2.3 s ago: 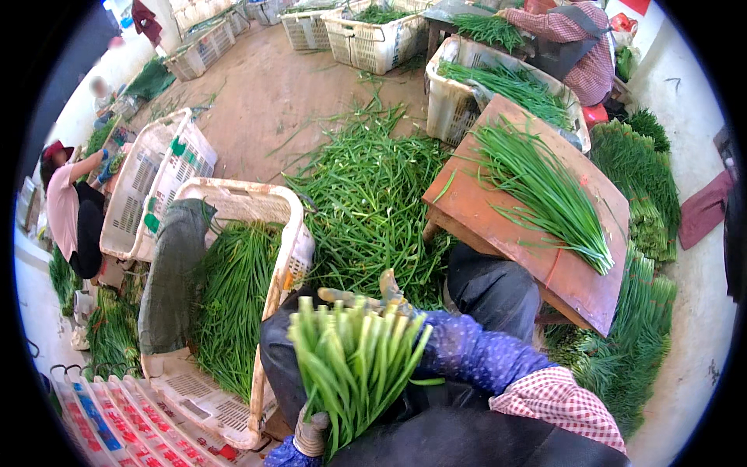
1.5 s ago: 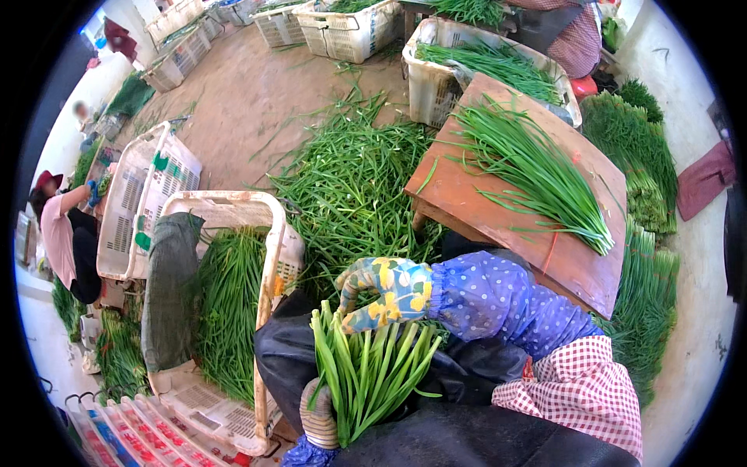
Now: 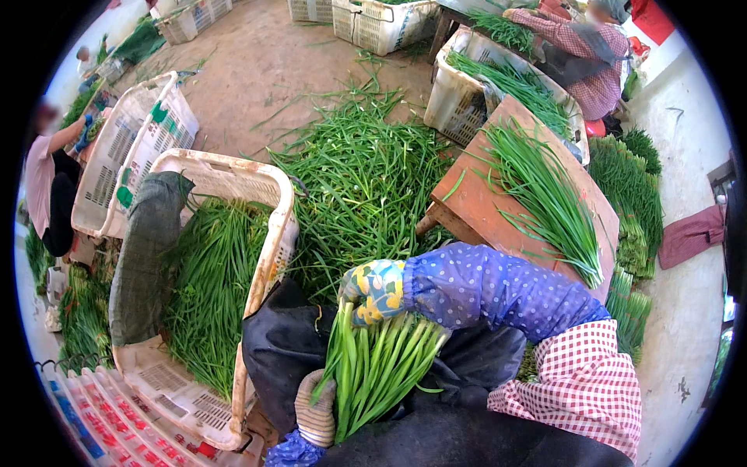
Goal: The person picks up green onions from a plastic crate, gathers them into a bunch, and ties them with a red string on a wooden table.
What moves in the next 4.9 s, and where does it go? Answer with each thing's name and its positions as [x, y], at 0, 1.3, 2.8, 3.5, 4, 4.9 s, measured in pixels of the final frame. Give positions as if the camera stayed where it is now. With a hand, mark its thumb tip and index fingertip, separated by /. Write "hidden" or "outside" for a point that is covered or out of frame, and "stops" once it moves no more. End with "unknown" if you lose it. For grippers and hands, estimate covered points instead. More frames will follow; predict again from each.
bunch of green onions: [371, 368] [372, 379] [461, 226] [291, 255] [430, 191] [538, 203]
left hand: [333, 381]/[333, 373] [280, 381]/[280, 340] [459, 454]/[486, 401] [330, 355]/[358, 272] [483, 259]/[476, 214] [550, 235]/[563, 212]
right hand: [356, 322]/[350, 311] [401, 286]/[357, 285] [503, 90]/[512, 73] [391, 451]/[374, 447] [465, 297]/[489, 225] [569, 271]/[584, 239]

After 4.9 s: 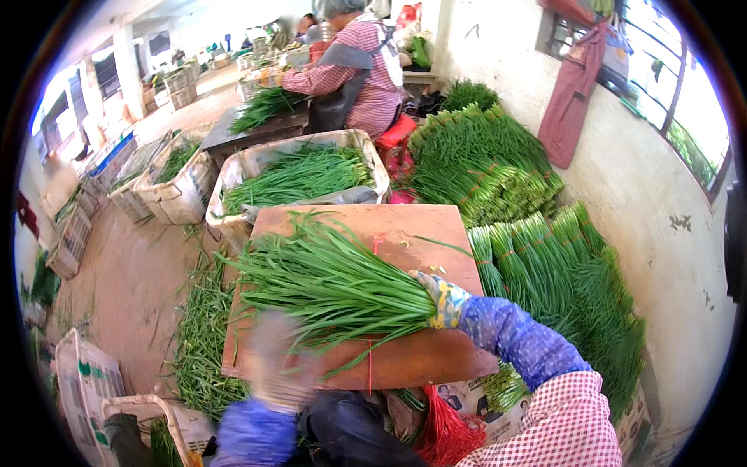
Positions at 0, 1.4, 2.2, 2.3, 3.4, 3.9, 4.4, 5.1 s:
bunch of green onions: [341, 286] [314, 288] [322, 287] [307, 293] [283, 323] [179, 408] stops
white plastic crate with green sack: [152, 438] [152, 438] [152, 438] [152, 438] [152, 438] [152, 438] outside outside
left hand: [309, 350]/[302, 322] [331, 389]/[322, 367] [228, 390]/[211, 350] [247, 410]/[238, 387] outside outside unknown
right hand: [422, 315]/[414, 274] [417, 321]/[410, 258] [419, 319]/[419, 259] [408, 318]/[402, 260] [401, 309]/[383, 251] [241, 312]/[213, 285] outside outside

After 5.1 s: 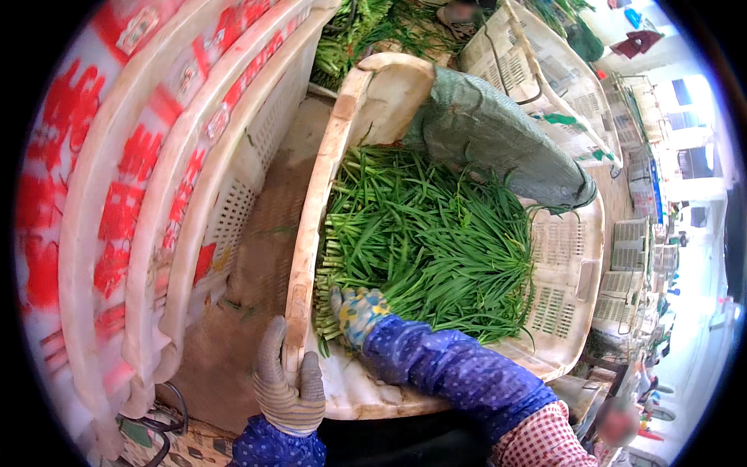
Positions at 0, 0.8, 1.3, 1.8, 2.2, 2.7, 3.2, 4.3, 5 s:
bunch of green onions: hidden hidden [396, 310] [391, 319] [455, 335] [488, 332] [483, 333] [612, 412] [586, 463]
white plastic crate with green sack: [438, 245] [438, 241] [426, 244] [449, 249] [493, 268] [572, 386] stops
left hand: [307, 357]/[276, 324] [313, 358]/[282, 321] [311, 359]/[282, 324] [306, 354]/[279, 307] [301, 346]/[270, 305] [416, 264]/[405, 241] [411, 286]/[402, 264] outside/[562, 461] [596, 461]/[602, 447]
right hand: [340, 327]/[336, 286] [359, 336]/[337, 306] [365, 340]/[346, 334] [368, 350]/[349, 339] [436, 345]/[420, 332] [469, 345]/[468, 322] [461, 342]/[463, 315] [621, 426]/[627, 429] outside

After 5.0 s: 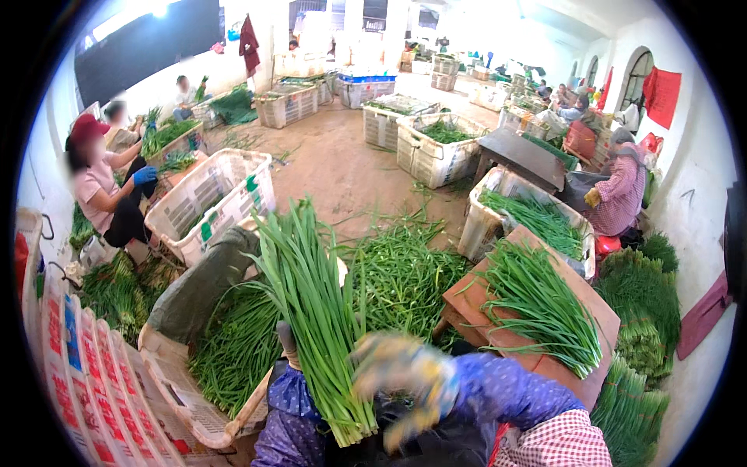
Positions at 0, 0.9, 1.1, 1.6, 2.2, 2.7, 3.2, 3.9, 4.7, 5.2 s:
bunch of green onions: [317, 321] [455, 157] [448, 141] [345, 326] [340, 408] [358, 402] [362, 404] [366, 408] [375, 408] [389, 414]
left hand: [274, 326]/[324, 293] [457, 277]/[447, 246] [380, 270]/[366, 286] [344, 356]/[352, 335] [339, 462]/[342, 430] [369, 446]/[365, 418] [363, 446]/[352, 417] [368, 446]/[356, 416] [368, 452]/[351, 423] [373, 461]/[360, 423]
right hand: [384, 419]/[367, 378] [448, 221]/[454, 189] [421, 211]/[439, 176] [351, 419]/[318, 396] [402, 324]/[387, 330] [374, 391]/[374, 370] [423, 307]/[420, 311] [373, 390]/[367, 368] [401, 308]/[398, 291] [369, 339]/[365, 342]

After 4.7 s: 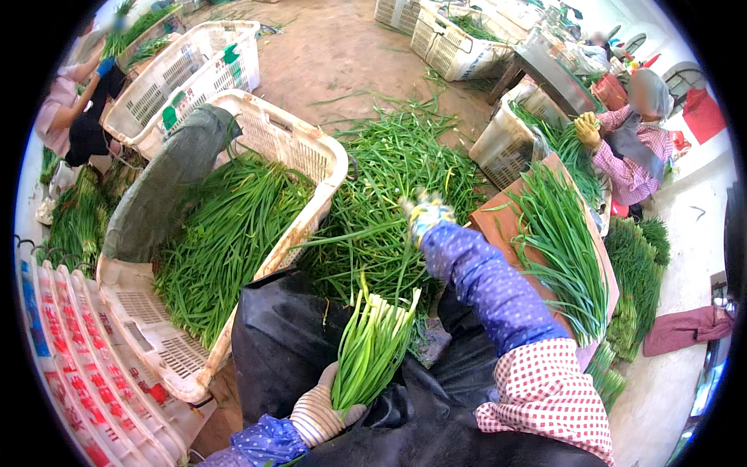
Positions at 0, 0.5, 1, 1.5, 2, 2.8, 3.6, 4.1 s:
bunch of green onions: [371, 350] [389, 361] [405, 379] [365, 372] [348, 369] [309, 353] [317, 354] [328, 355]
left hand: [362, 408]/[341, 367] [369, 420]/[353, 371] [370, 430]/[364, 379] [350, 426]/[348, 389] [344, 426]/[338, 387] [306, 414]/[308, 381] [322, 415]/[312, 380] [336, 416]/[324, 375]
right hand: [409, 218]/[408, 195] [372, 261]/[365, 263] [381, 367]/[371, 364] [415, 268]/[405, 281] [373, 312]/[370, 315] [369, 342]/[346, 321] [413, 248]/[414, 220] [358, 325]/[343, 298]

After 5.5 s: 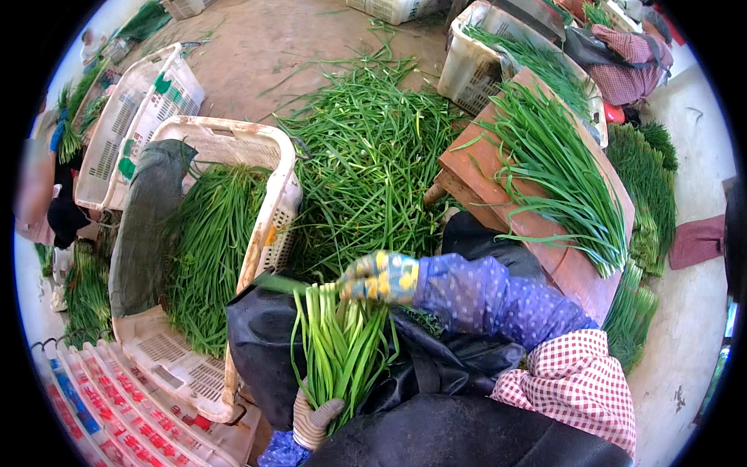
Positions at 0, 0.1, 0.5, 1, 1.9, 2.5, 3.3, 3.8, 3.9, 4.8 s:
bunch of green onions: [342, 350] [336, 345] [346, 352] [340, 349] [329, 358] [371, 369] [399, 187] [404, 175] [405, 221] [461, 180]
left hand: [339, 400]/[325, 367] [336, 400]/[326, 370] [346, 402]/[330, 369] [339, 406]/[325, 369] [347, 424]/[327, 374] [377, 416]/[378, 381] [208, 403]/[169, 372] [489, 355]/[508, 326] [385, 259]/[478, 262] [513, 265]/[510, 195]
right hand: [348, 294]/[337, 284] [351, 252]/[340, 237] [347, 325]/[338, 317] [365, 214]/[361, 209] [365, 293]/[375, 223] [384, 361]/[324, 265] [420, 81]/[424, 62] [393, 65]/[392, 58] [373, 121]/[372, 108] [480, 306]/[502, 232]

